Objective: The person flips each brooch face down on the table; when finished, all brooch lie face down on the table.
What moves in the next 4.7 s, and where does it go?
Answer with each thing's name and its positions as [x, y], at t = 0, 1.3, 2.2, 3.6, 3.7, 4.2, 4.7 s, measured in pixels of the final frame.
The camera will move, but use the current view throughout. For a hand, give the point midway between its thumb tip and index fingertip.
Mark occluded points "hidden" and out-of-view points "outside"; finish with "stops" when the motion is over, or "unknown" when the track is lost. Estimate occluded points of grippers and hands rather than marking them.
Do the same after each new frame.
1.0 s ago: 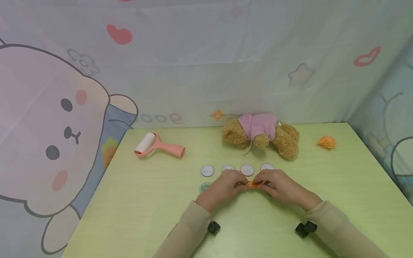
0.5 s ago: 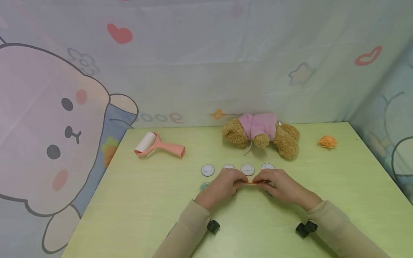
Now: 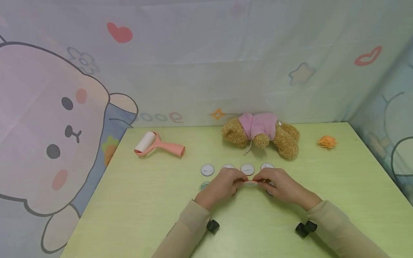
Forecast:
left hand: [242, 178] [242, 175] [244, 181] [241, 187] stops

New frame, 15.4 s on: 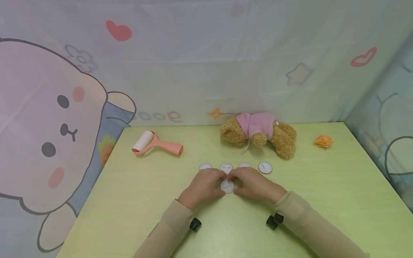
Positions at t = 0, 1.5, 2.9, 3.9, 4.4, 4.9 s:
left hand: [223, 183] [199, 183] stops
right hand: [229, 183] [216, 182] [205, 183] stops

